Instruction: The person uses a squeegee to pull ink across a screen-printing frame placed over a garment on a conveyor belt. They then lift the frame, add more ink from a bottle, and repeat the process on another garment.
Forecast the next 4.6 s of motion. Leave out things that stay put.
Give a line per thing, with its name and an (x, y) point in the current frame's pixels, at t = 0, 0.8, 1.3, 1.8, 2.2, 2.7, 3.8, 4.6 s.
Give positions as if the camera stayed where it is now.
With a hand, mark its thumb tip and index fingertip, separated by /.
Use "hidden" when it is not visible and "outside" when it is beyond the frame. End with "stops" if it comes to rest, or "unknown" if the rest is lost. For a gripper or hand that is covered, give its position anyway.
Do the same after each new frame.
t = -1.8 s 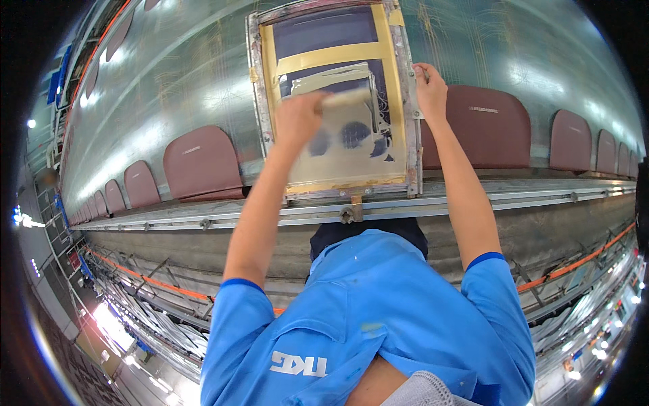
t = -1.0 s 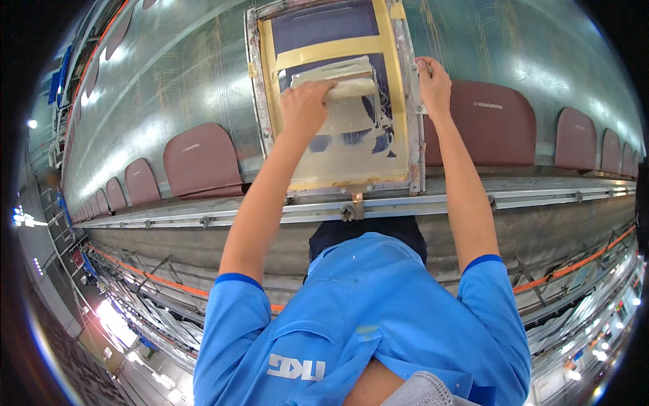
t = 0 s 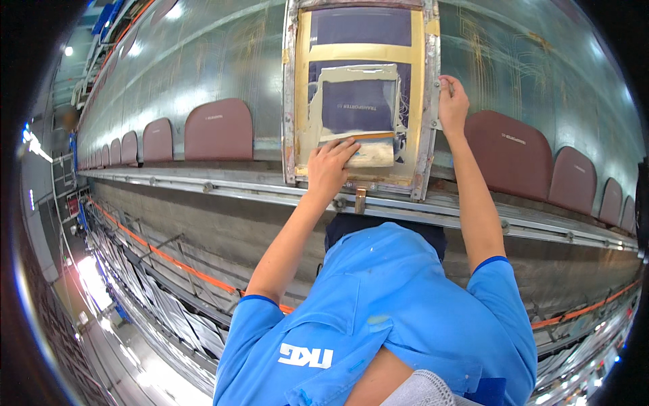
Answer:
screen-printing frame: (360, 91) (377, 90) (382, 92) (383, 93) (270, 91) (273, 90) (282, 87) (218, 87)
wooden-handled squeegee: (356, 151) (377, 82) (379, 81) (378, 152) (264, 146) (257, 162) (274, 81) (217, 142)
left hand: (341, 164)/(358, 144) (358, 91)/(376, 81) (362, 93)/(377, 84) (364, 159)/(379, 143) (259, 159)/(266, 138) (247, 170)/(257, 153) (260, 91)/(274, 80) (208, 159)/(213, 139)
right hand: (443, 80)/(441, 80) (457, 86)/(455, 85) (461, 84)/(460, 83) (467, 78)/(465, 77) (340, 61)/(343, 60) (340, 63)/(344, 63) (353, 65)/(356, 66) (274, 52)/(280, 50)

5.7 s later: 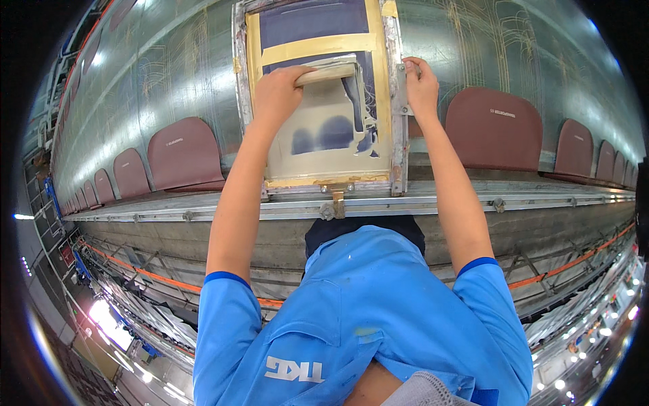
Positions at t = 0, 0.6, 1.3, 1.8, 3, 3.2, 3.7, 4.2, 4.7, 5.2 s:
screen-printing frame: (320, 89) (326, 86) (321, 92) (289, 100) (300, 99) (303, 88) (308, 90) (192, 121) (195, 119) (199, 117)
wooden-handled squeegee: (317, 75) (322, 70) (329, 166) (297, 164) (297, 151) (294, 83) (312, 155) (192, 176) (190, 189) (188, 139)
left hand: (295, 92)/(312, 74) (299, 89)/(315, 71) (315, 184)/(325, 161) (286, 182)/(294, 158) (284, 158)/(299, 145) (277, 102)/(292, 85) (295, 165)/(312, 145) (191, 187)/(192, 168) (186, 195)/(189, 181) (181, 149)/(186, 135)
right hand: (407, 63)/(407, 60) (412, 61)/(410, 59) (414, 47)/(408, 43) (381, 58)/(377, 55) (390, 62)/(388, 60) (392, 60)/(390, 57) (403, 51)/(399, 49) (242, 77)/(245, 75) (241, 80)/(247, 77) (247, 78)/(254, 76)

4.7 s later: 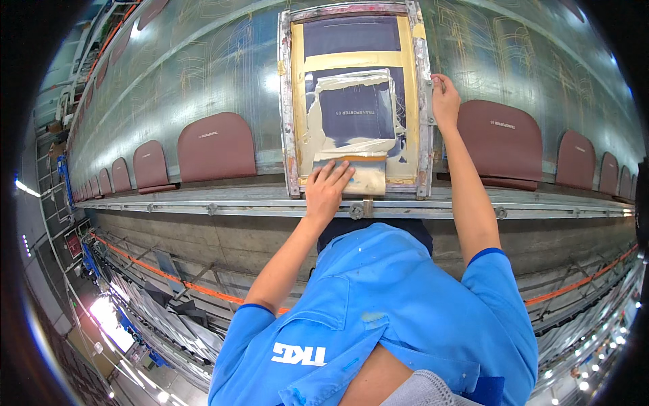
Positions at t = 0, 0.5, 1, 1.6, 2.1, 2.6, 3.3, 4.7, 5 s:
screen-printing frame: (355, 99) (360, 98) (364, 98) (319, 95) (235, 111) (242, 112) (246, 111) (177, 134) (178, 130)
wooden-handled squeegee: (349, 175) (361, 117) (364, 89) (325, 159) (234, 171) (231, 108) (237, 102) (174, 190) (166, 135)
left hand: (337, 181)/(352, 165) (346, 126)/(361, 111) (347, 101)/(362, 90) (313, 172)/(320, 151) (228, 185)/(232, 166) (220, 123)/(229, 110) (225, 115)/(235, 101) (171, 196)/(171, 184) (161, 146)/(165, 133)
right hand: (435, 78)/(433, 77) (439, 79)/(437, 79) (442, 79)/(439, 79) (401, 60)/(399, 59) (292, 80)/(294, 79) (298, 78)/(303, 77) (305, 77)/(309, 77) (203, 106)/(207, 103) (206, 105)/(211, 101)

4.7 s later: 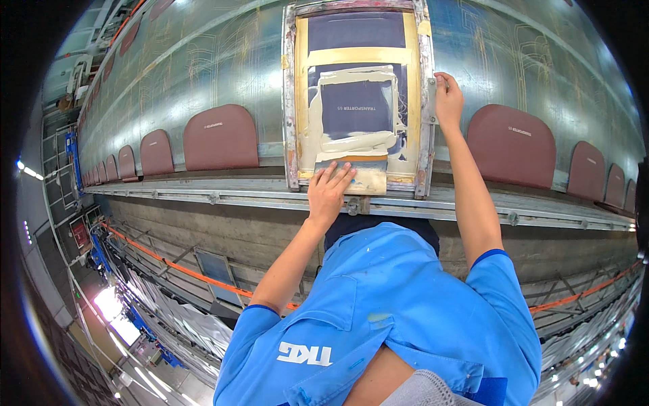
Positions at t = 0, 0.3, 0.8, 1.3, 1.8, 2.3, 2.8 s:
screen-printing frame: (358, 96) (360, 91) (364, 90) (367, 94) (292, 93) (245, 105) (248, 101)
wooden-handled squeegee: (351, 177) (356, 92) (360, 124) (366, 137) (290, 147) (242, 171) (241, 96)
left hand: (337, 184)/(353, 166) (338, 104)/(354, 87) (344, 129)/(360, 116) (352, 147)/(368, 129) (281, 162)/(290, 141) (234, 181)/(240, 165) (230, 106)/(239, 95)
right hand: (438, 78)/(435, 76) (440, 78)/(439, 76) (444, 78)/(442, 78) (448, 76)/(445, 75) (366, 59)/(366, 57) (303, 72)/(306, 70) (308, 72)/(312, 71)

